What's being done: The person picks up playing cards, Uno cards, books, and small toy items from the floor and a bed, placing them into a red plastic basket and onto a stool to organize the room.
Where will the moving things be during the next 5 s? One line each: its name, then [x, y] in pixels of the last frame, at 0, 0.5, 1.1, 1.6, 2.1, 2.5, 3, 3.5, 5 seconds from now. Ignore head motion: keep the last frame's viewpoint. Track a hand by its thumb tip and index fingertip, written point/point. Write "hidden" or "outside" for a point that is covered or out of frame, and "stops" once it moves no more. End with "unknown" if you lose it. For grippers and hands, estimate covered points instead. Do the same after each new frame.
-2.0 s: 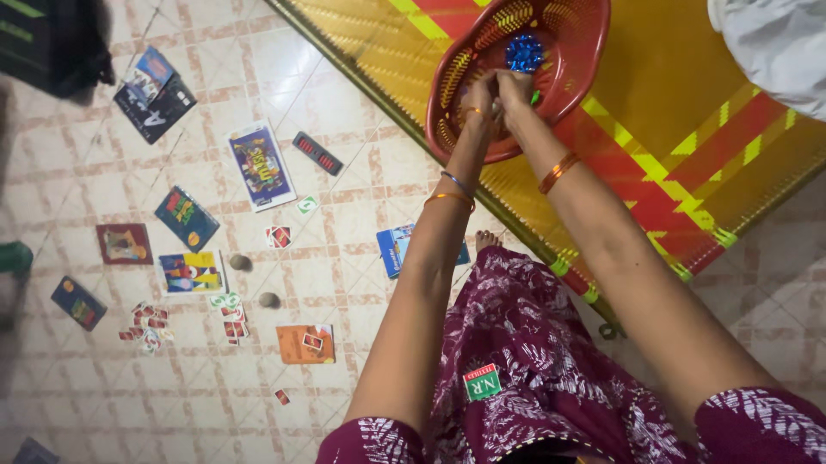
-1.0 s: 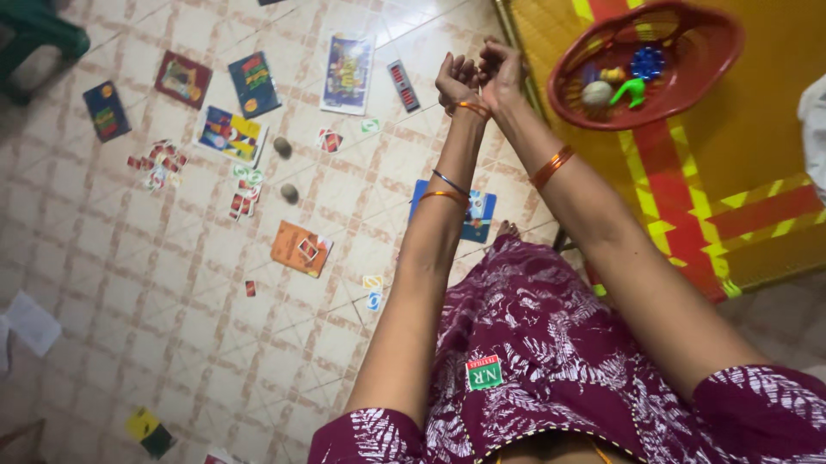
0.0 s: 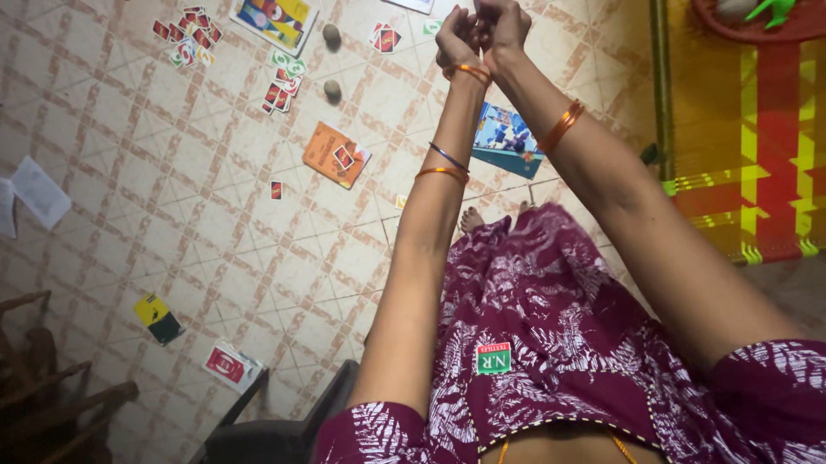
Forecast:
left hand: [455, 8]/[467, 9] [467, 1]/[478, 4] [353, 68]/[363, 61] [293, 124]/[302, 118] [291, 138]/[301, 136] [279, 127]/[282, 121] [246, 123]/[255, 121] [243, 132]/[245, 122] [347, 150]/[341, 155]
right hand: [490, 0]/[491, 11] outside/[502, 4] [384, 31]/[388, 44] [307, 92]/[313, 105] [303, 125]/[303, 126] [292, 115]/[292, 116] [265, 115]/[269, 116] [273, 110]/[270, 111] [367, 149]/[368, 144]

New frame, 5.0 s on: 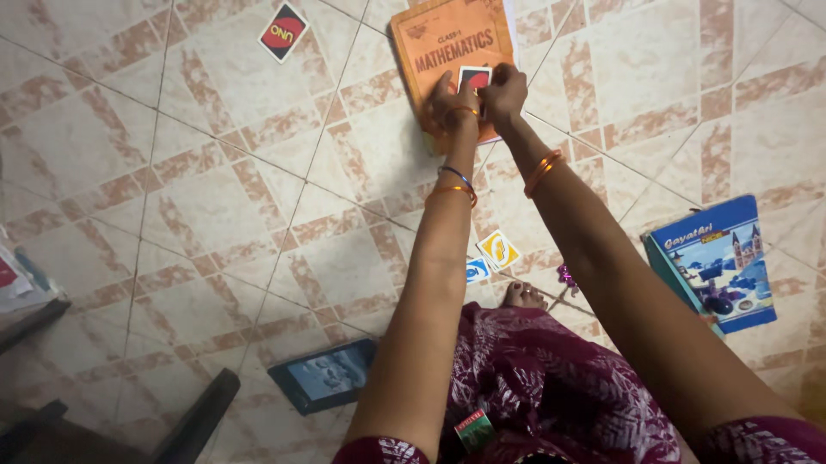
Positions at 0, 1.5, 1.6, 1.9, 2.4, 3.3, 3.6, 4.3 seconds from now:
small stack of Uno cards: [475, 84] outside outside hidden hidden hidden hidden hidden
left hand: [467, 72]/[444, 65] outside outside outside unknown
right hand: [485, 90]/[493, 82] outside outside outside unknown

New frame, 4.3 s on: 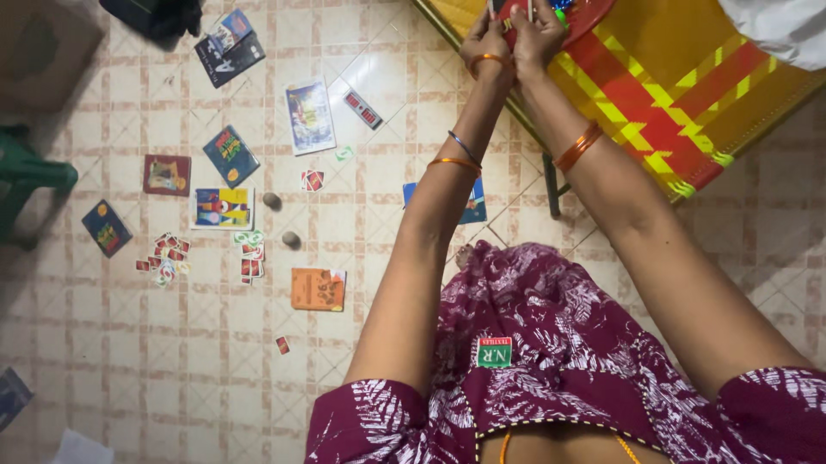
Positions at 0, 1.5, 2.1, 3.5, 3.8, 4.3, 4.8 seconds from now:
small stack of Uno cards: [511, 10] outside outside [537, 4] hidden hidden hidden
left hand: [496, 3]/outside [536, 30]/[528, 20] [539, 11]/[523, 9] [326, 175]/[319, 168] [301, 249]/[295, 243] [281, 301]/[280, 296] [257, 317]/[250, 312]
right hand: [515, 2]/outside [542, 23]/[554, 8] [548, 17]/outside [325, 157]/[329, 162] [301, 233]/[307, 236] unknown

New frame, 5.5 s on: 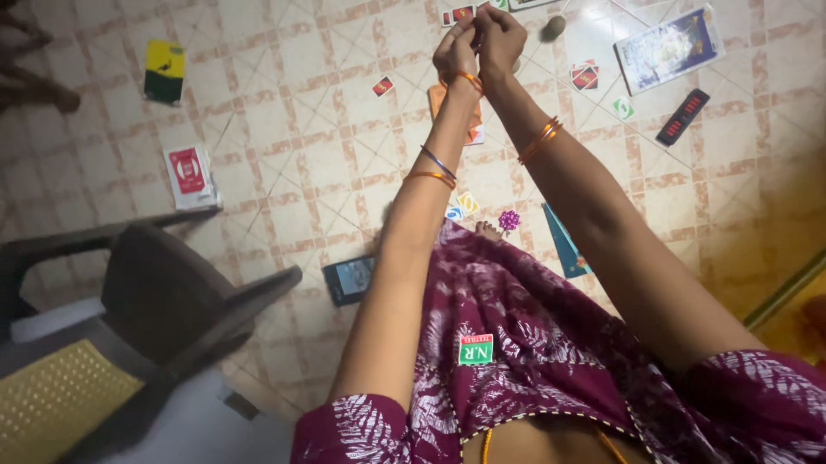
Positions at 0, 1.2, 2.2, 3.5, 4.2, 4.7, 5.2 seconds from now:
orange mathematics book: [445, 113] [445, 113] [445, 113] [461, 125] [466, 89] [459, 33] outside
left hand: [471, 20]/[471, 5] outside [483, 36]/[488, 33] [440, 112]/[441, 126] [439, 71]/[442, 82] [425, 6]/[429, 25] outside
right hand: [482, 9]/[483, 4] outside [497, 33]/[494, 35] [482, 118]/[487, 118] [488, 87]/[505, 79] [488, 25]/[505, 4] outside

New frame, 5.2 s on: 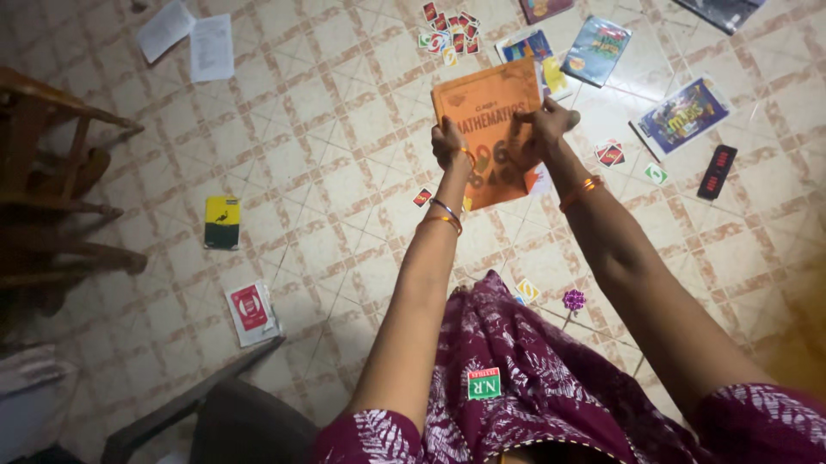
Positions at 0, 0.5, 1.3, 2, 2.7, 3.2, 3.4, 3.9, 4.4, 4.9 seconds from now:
orange mathematics book: [490, 133] [478, 99] [400, 2] outside outside outside outside outside outside outside
left hand: [445, 114]/[451, 126] [420, 89]/[416, 103] [351, 2]/outside outside outside outside outside outside outside outside
right hand: [519, 114]/[527, 98] [508, 73]/[516, 55] outside outside outside outside outside outside outside outside

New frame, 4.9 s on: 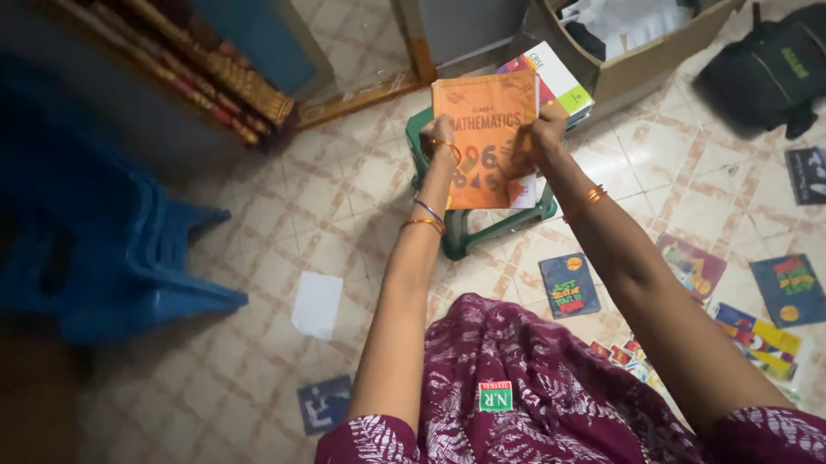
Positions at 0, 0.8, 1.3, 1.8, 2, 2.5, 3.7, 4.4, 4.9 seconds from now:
orange mathematics book: [485, 140] [534, 87] [539, 101] [533, 120] [531, 117] [531, 117] [521, 91] stops
left hand: [449, 117]/[449, 123] [519, 59]/[511, 51] [523, 70]/[527, 64] [522, 97]/[525, 87] [524, 96]/[526, 85] [528, 109]/[530, 94] [606, 56]/[622, 58] [695, 88]/[708, 94] [705, 138]/[721, 151]
right hand: [528, 124]/[523, 111] [566, 113]/[568, 96] [568, 128]/[570, 115] [559, 153]/[563, 144] [559, 150]/[562, 146] [554, 147]/[569, 156] [654, 83]/[660, 74] [738, 130]/[746, 121] [749, 190]/[760, 186]

